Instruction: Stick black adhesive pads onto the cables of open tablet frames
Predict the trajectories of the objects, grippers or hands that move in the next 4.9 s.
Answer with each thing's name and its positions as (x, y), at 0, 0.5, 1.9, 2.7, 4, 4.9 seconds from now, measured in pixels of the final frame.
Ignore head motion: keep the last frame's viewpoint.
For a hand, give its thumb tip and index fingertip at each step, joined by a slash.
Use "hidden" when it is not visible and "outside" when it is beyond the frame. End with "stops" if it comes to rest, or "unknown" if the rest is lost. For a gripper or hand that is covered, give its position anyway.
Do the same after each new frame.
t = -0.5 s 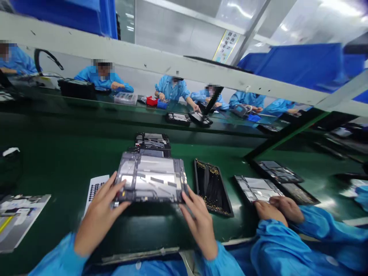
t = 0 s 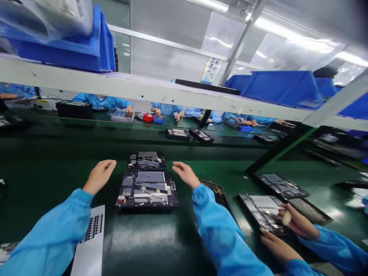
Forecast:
open black tablet frame: (147, 160) (145, 159) (152, 246) stops
left hand: (117, 165)/(116, 166) (128, 157)/(127, 158) (94, 256)/(95, 224) (95, 252)/(97, 220) outside outside
right hand: (172, 169)/(171, 166) (161, 158)/(162, 160) (98, 248)/(96, 245) (88, 267)/(91, 263) outside outside

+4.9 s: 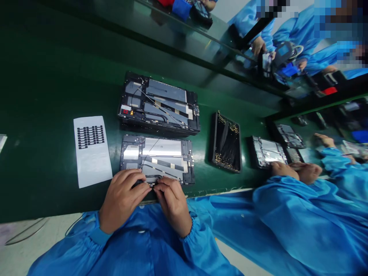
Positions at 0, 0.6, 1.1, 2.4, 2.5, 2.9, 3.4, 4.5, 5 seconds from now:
right hand: (158, 190)/(153, 188) (159, 188)/(152, 187) (161, 197)/(152, 189) (185, 207)/(180, 206) (191, 196)/(186, 195) (184, 184)/(181, 184) (183, 185)/(178, 182) (187, 185)/(183, 182) (188, 186)/(183, 181)

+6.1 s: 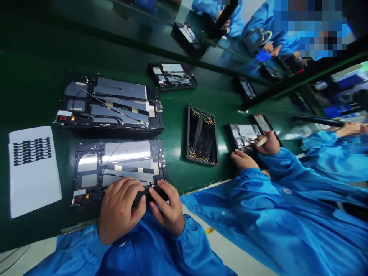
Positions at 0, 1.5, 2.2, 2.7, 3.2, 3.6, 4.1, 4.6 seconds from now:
open black tablet frame: (173, 75) (173, 75) (122, 57) outside (124, 191) (126, 172) stops
left hand: (142, 195)/(144, 190) outside/(6, 62) (94, 46)/(95, 52) unknown
right hand: (152, 202)/(149, 190) (172, 88)/(176, 76) (149, 71)/(151, 75) (187, 51)/(183, 49) unknown

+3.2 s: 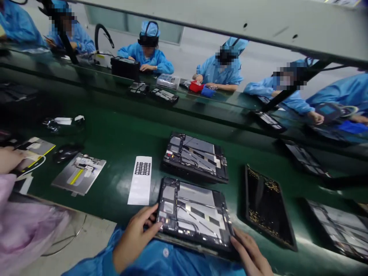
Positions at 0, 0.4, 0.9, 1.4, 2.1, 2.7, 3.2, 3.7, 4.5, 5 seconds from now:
open black tablet frame: (194, 215) (193, 200) stops
left hand: (159, 226)/(161, 209) (147, 181)/(149, 165) (148, 181)/(148, 164) (166, 205)/(167, 190) (183, 223)/(184, 222) (183, 223)/(186, 225) (184, 223)/(186, 225) (183, 223)/(186, 226) (178, 221)/(181, 222) (177, 219)/(181, 220)

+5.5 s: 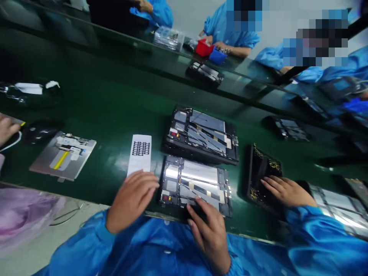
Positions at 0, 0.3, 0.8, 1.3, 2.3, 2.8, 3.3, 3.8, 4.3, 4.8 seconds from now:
left hand: (154, 187)/(161, 184) (140, 165)/(142, 145) (142, 164)/(142, 143) (196, 207)/(199, 203) (215, 209)/(212, 209) (215, 208)/(212, 209) (214, 207)/(213, 208) (218, 208)/(216, 210) stops
right hand: (191, 218)/(187, 205) (151, 170)/(149, 168) (147, 155)/(147, 156) (233, 221)/(228, 217) (221, 213)/(215, 209) (221, 213)/(214, 207) (227, 215)/(223, 209) (227, 214)/(225, 211) (227, 215)/(224, 213) (226, 214)/(222, 210)

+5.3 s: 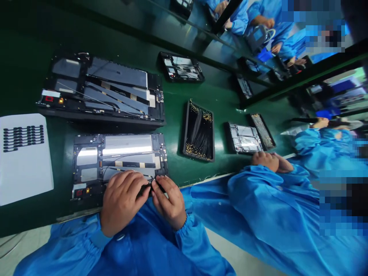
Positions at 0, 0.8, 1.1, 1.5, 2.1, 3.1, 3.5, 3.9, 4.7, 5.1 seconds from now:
open black tablet frame: (120, 164) (122, 171) (115, 158) (95, 79) (85, 95) stops
open black tablet frame: (182, 67) (182, 67) (182, 67) (182, 67) (153, 63) (84, 154) (115, 181) (121, 166) stops
left hand: (146, 188)/(146, 186) (88, 204)/(82, 181) (56, 206)/(39, 174) (46, 124)/(24, 76) (63, 3)/(74, 40) unknown
right hand: (155, 194)/(152, 183) (157, 190)/(158, 176) (165, 183)/(168, 169) (151, 123)/(157, 97) (173, 64)/(175, 68) unknown

